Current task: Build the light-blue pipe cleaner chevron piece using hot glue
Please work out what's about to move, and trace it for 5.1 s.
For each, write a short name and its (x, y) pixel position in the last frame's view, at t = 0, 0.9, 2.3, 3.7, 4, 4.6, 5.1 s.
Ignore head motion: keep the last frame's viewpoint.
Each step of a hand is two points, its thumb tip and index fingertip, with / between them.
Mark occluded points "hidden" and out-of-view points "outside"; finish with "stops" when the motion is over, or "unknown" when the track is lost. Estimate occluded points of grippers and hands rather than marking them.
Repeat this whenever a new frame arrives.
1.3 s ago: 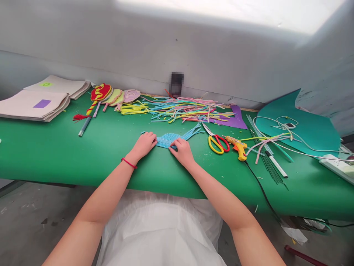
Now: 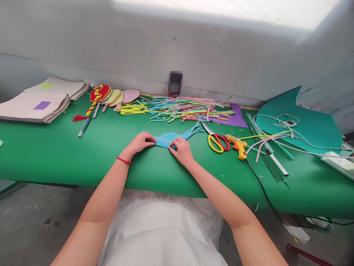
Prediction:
left hand: (156, 143)/(156, 143) (156, 143)/(156, 143) (155, 143)/(154, 145) (154, 142)/(154, 144) (154, 142)/(155, 143) (167, 146)/(168, 145) (167, 144)/(168, 143)
right hand: (170, 147)/(171, 147) (170, 147)/(170, 147) (169, 147)/(170, 147) (170, 147)/(169, 146) (172, 144)/(172, 145) (178, 144)/(177, 144) (188, 138)/(185, 137)

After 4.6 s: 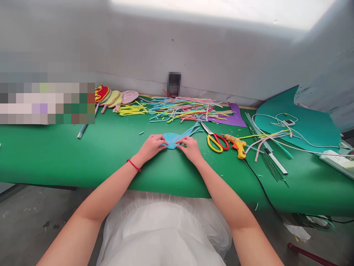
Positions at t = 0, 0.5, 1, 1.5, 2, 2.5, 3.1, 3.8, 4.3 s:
left hand: (166, 146)/(168, 146) (167, 144)/(168, 144) (156, 139)/(155, 139) (157, 137)/(155, 137) (158, 139)/(160, 138) (154, 139)/(152, 138) (156, 140)/(155, 141) (156, 138)/(156, 138) (158, 137)/(157, 131)
right hand: (177, 144)/(176, 144) (187, 138)/(184, 137) (190, 138)/(187, 134) (188, 135)/(191, 128) (188, 134)/(188, 131) (186, 136)/(188, 138) (186, 136)/(188, 138) (188, 133)/(190, 138) (188, 134)/(189, 137)

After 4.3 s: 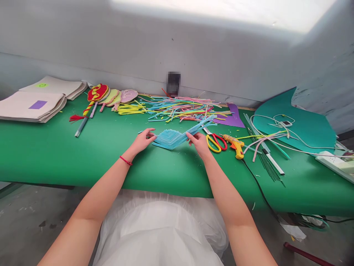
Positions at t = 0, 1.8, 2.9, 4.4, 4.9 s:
light-blue pipe cleaner chevron piece: (171, 138) (165, 125) (167, 129) (160, 126) (159, 125)
yellow-orange hot glue gun: (236, 144) (238, 138) (186, 126) (184, 127) (180, 128)
left hand: (156, 136)/(156, 130) (169, 134)/(168, 127) (172, 138)/(170, 132) (166, 131)/(165, 129) (165, 131)/(166, 128)
right hand: (187, 133)/(187, 136) (240, 138)/(246, 142) (174, 134)/(181, 133) (178, 133)/(180, 131) (174, 137)/(176, 131)

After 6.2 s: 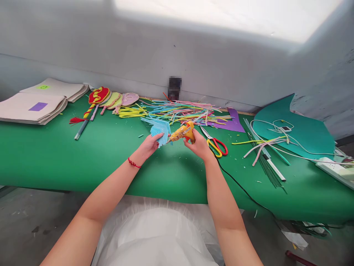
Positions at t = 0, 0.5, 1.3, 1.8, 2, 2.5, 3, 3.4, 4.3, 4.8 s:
yellow-orange hot glue gun: (185, 131) (185, 130) (187, 128) (189, 127) (189, 127) (190, 126) (191, 125) (193, 124) (209, 135) (209, 135)
left hand: (165, 134)/(167, 132) (166, 134)/(167, 133) (167, 135)/(166, 133) (167, 135)/(169, 133) (167, 135)/(169, 133) (167, 136)/(169, 133) (167, 135)/(169, 133) (167, 135)/(168, 133) (170, 138)/(171, 136) (171, 139)/(169, 137)
right hand: (185, 141)/(187, 137) (186, 140)/(188, 135) (188, 138)/(190, 134) (189, 137)/(192, 133) (190, 136)/(192, 133) (191, 136)/(194, 133) (192, 134)/(194, 131) (193, 132)/(198, 128) (189, 133)/(188, 136) (175, 142)/(174, 143)

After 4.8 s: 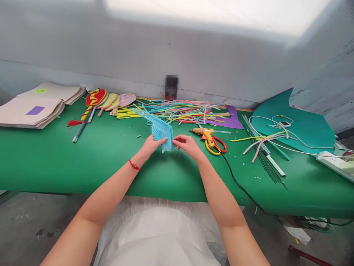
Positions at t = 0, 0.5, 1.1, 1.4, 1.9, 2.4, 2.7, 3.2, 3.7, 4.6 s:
light-blue pipe cleaner chevron piece: (162, 132) (162, 132) (162, 131) (162, 131) (162, 132) (163, 131) (164, 132) (165, 133) (165, 134) (174, 130)
right hand: (172, 142)/(172, 142) (171, 143)/(172, 143) (172, 143)/(172, 144) (172, 143)/(173, 144) (171, 144)/(173, 146) (170, 145)/(172, 146) (173, 141)/(175, 143) (172, 141)/(174, 142) (172, 141)/(174, 142) (180, 133)/(181, 137)

